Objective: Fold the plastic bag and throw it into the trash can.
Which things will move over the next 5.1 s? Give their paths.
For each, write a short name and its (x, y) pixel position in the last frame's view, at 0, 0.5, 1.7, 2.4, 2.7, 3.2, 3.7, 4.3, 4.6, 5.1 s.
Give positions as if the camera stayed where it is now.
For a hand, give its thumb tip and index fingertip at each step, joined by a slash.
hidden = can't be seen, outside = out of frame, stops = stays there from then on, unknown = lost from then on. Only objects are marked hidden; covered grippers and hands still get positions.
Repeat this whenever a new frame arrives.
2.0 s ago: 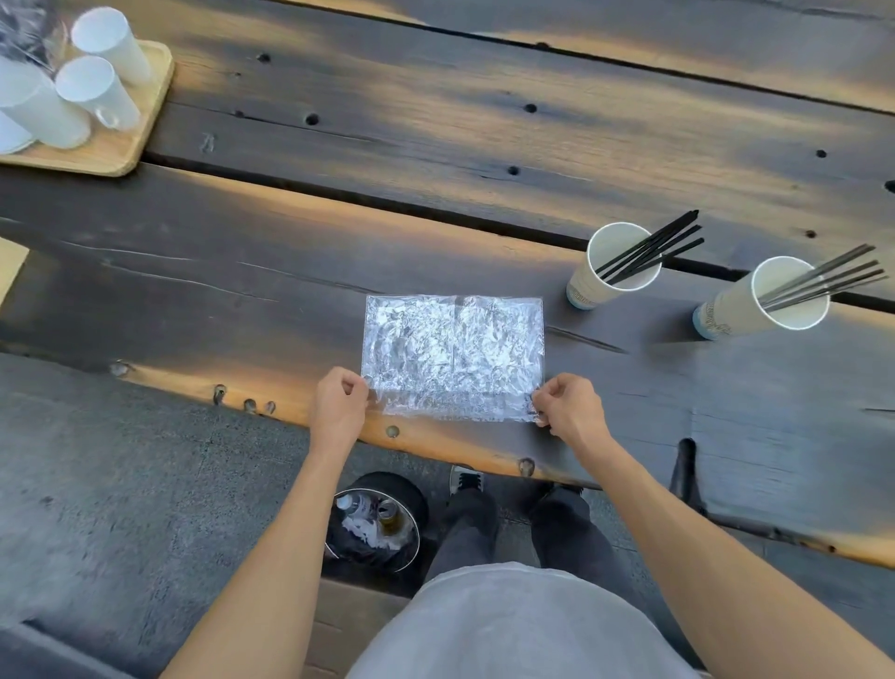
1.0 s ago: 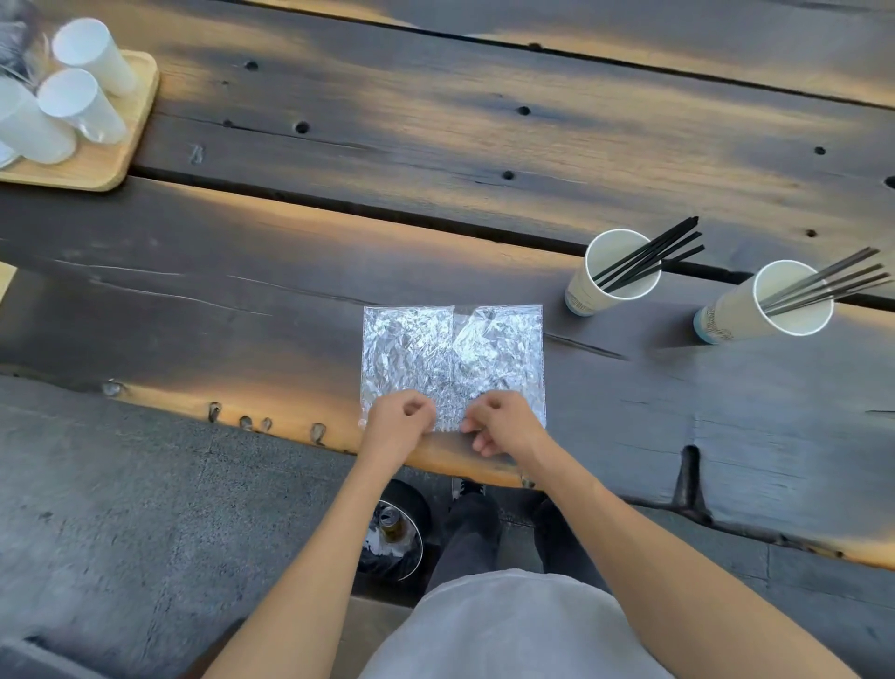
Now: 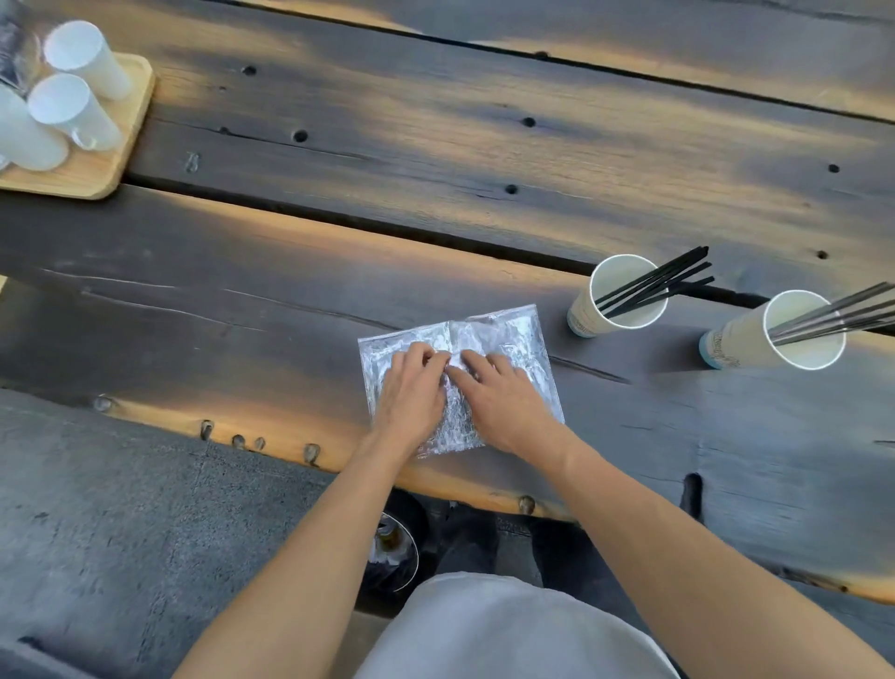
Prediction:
clear plastic bag: (459, 382) (458, 384) (454, 389) (456, 407) (442, 433) (454, 403) (474, 375) (475, 428) (477, 416) (347, 507)
left hand: (438, 388)/(446, 356) (431, 402)/(429, 334) (411, 364)/(398, 340) (413, 358)/(419, 363) (383, 403)/(392, 405) (385, 406)/(388, 402) (383, 387)/(393, 375) (395, 398)/(381, 375) (399, 416)/(372, 387) (343, 596)/(350, 591)
right hand: (484, 409)/(458, 367) (467, 382)/(444, 335) (501, 340)/(478, 299) (563, 399)/(548, 382) (545, 404)/(540, 413) (512, 390)/(512, 401) (546, 357)/(540, 352) (543, 375)/(542, 348) (538, 390)/(547, 417) (409, 481)/(417, 490)

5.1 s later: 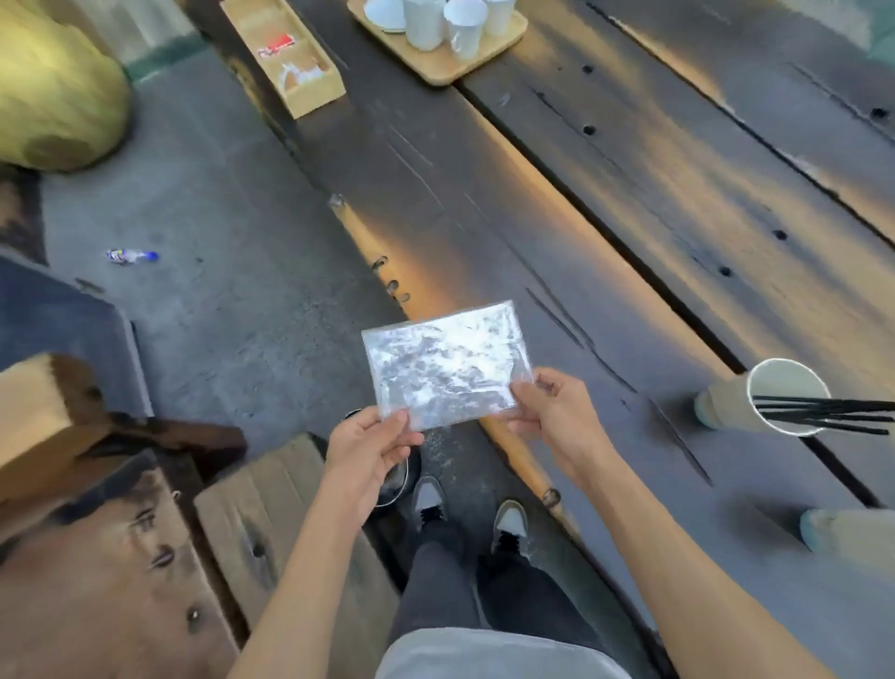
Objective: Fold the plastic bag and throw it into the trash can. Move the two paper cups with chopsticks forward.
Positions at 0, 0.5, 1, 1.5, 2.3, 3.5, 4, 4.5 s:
clear plastic bag: (449, 367) (339, 441) (389, 465) (378, 463) hidden hidden hidden hidden
left hand: (405, 415)/(409, 418) (327, 501)/(327, 500) (396, 504)/(397, 503) (391, 495)/(398, 498) (364, 372)/(333, 348) outside outside (813, 453)/(767, 341)
right hand: (511, 380)/(510, 391) (381, 419)/(377, 424) (411, 431)/(406, 434) (398, 432)/(395, 430) (403, 345)/(401, 325) outside outside outside

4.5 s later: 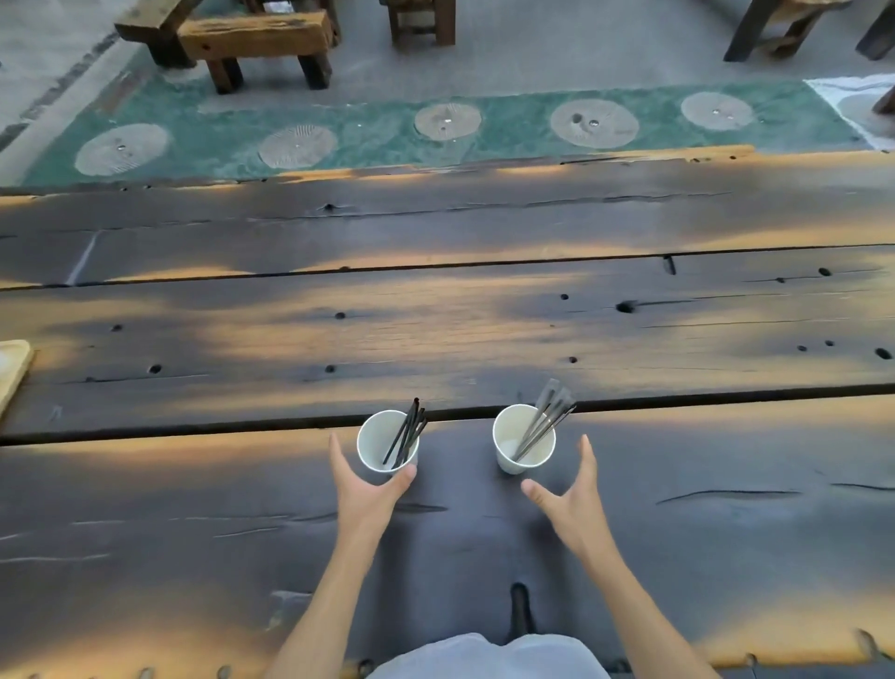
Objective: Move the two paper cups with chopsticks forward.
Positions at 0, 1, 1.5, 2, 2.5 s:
paper cup with black chopsticks: (389, 447) (392, 445) (394, 347) (400, 256) (406, 239)
paper cup with wrapped gray chopsticks: (522, 440) (522, 424) (510, 299) (487, 217) (477, 208)
left hand: (416, 468)/(339, 430) (425, 449)/(381, 413) (423, 336)/(385, 307) (422, 244)/(391, 220) (424, 224)/(395, 206)
right hand: (520, 483)/(583, 435) (496, 449)/(529, 411) (489, 324)/(515, 298) (472, 235)/(497, 217) (466, 220)/(490, 204)

